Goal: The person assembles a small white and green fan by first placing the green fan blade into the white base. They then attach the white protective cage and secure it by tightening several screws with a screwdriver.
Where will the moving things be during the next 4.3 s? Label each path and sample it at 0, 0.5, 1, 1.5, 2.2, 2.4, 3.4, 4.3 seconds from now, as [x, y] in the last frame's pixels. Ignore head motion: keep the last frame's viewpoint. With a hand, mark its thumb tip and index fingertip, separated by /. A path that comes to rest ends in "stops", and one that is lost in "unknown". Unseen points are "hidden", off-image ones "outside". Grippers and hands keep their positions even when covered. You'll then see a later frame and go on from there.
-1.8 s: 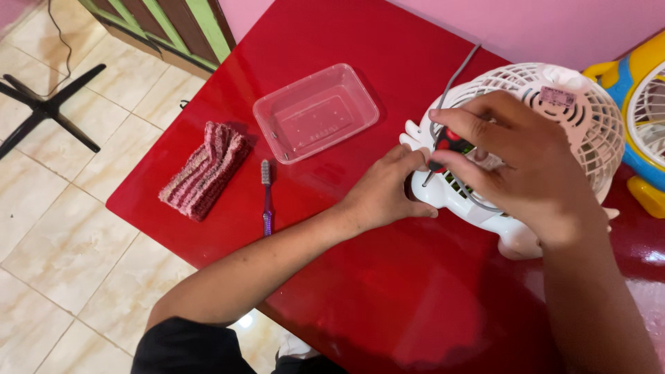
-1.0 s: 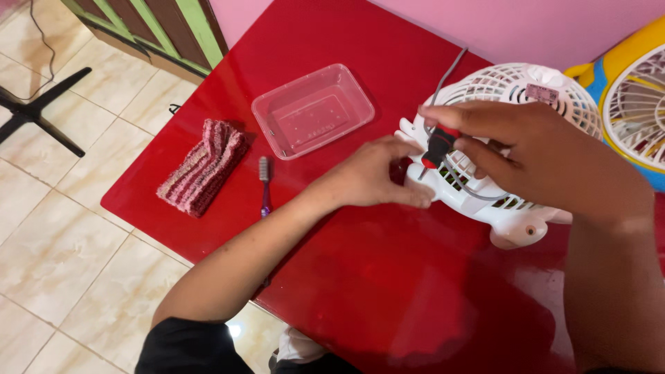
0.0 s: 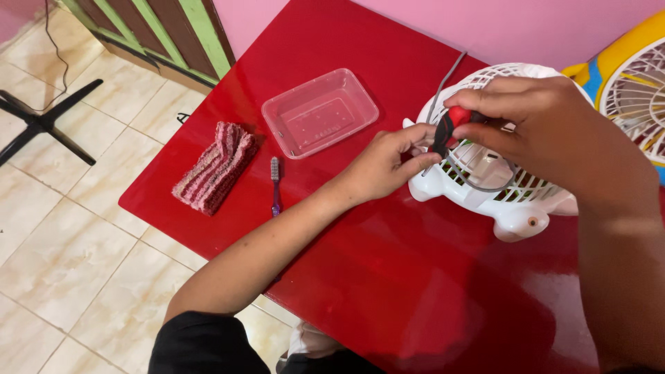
red and black screwdriver: [446, 133] [443, 130] [442, 146] [440, 128] [437, 134] [439, 144] [541, 141] [480, 173]
left hand: [436, 159]/[447, 138] [442, 164]/[438, 138] [435, 178]/[436, 168] [444, 153]/[436, 133] [428, 156]/[447, 137] [417, 157]/[442, 119] [419, 195]/[420, 160] [383, 179]/[387, 157]
right hand: [459, 133]/[448, 101] [441, 138]/[453, 101] [445, 135]/[441, 112] [427, 139]/[430, 101] [423, 143]/[420, 106] [437, 152]/[423, 103] [574, 134]/[592, 121] [478, 188]/[516, 166]

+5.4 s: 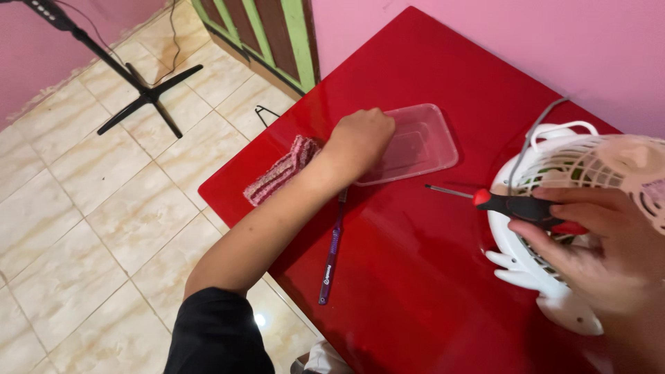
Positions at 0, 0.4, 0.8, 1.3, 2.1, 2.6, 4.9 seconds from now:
red and black screwdriver: [511, 206] [626, 233] outside outside [580, 244] [563, 242] [579, 237]
small white and green fan: [582, 218] [582, 218] [623, 220] [620, 212] [613, 212] stops
left hand: [376, 133]/[377, 137] [465, 217]/[485, 215] [510, 251]/[524, 244] [504, 252]/[519, 246] [502, 243]/[522, 237] [513, 247]/[538, 231] outside
right hand: [517, 224]/[551, 209] [633, 245]/outside outside outside [573, 274]/[588, 228] [539, 257]/[573, 219] [579, 248]/[596, 199]

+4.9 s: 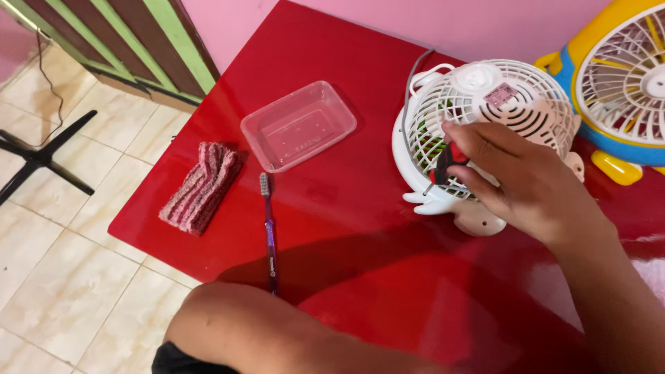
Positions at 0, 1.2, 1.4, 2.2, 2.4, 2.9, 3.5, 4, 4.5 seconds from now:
red and black screwdriver: [445, 165] [445, 169] [441, 170] [434, 173] [427, 162] [444, 169] [460, 158] [449, 168] [441, 174]
left hand: outside [446, 190]/[429, 165] [438, 189]/[434, 160] [432, 198]/[433, 170] [438, 184]/[427, 155] [403, 192]/[399, 193] [419, 187]/[407, 187] [416, 192]/[404, 191] [415, 194]/[403, 193]
right hand: [449, 174]/[442, 129] [456, 188]/[447, 144] [451, 180]/[434, 151] [440, 184]/[421, 162] [420, 183]/[415, 153] [444, 180]/[438, 141] [472, 168]/[464, 128] [467, 185]/[449, 143] [456, 189]/[447, 154]

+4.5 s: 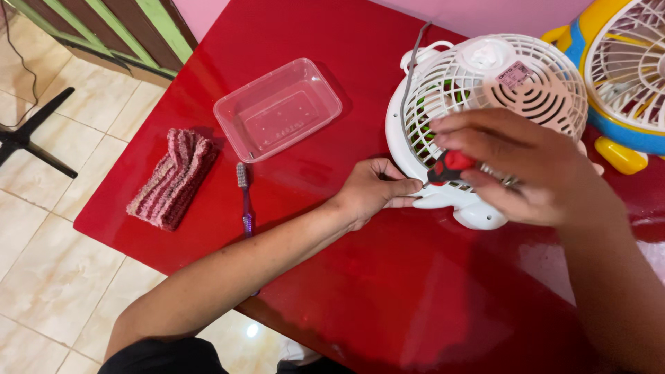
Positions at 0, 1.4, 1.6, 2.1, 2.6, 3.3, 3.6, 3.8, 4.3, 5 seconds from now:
red and black screwdriver: [446, 168] [442, 163] [448, 168] [457, 154] [470, 170] [526, 163] [484, 164] [432, 152] [411, 117] [446, 138]
clear plastic container: [277, 110] [277, 110] [277, 110] [277, 110] [277, 110] [277, 110] [277, 110] [277, 110] [277, 110] [278, 124]
left hand: [417, 184]/[404, 182] [419, 184]/[405, 183] [419, 186]/[407, 183] [418, 186]/[406, 184] [419, 184]/[406, 181] [422, 182]/[408, 180] [396, 191]/[388, 193] [327, 166]/[323, 162] [260, 138]/[262, 138] [264, 130]/[268, 132]
right hand: [462, 186]/[454, 146] [444, 176]/[443, 134] [464, 175]/[439, 138] [471, 179]/[457, 129] [447, 192]/[457, 156] [512, 184]/[536, 135] [480, 178]/[491, 138] [429, 166]/[442, 129] [409, 119]/[424, 92] [456, 135]/[464, 112]

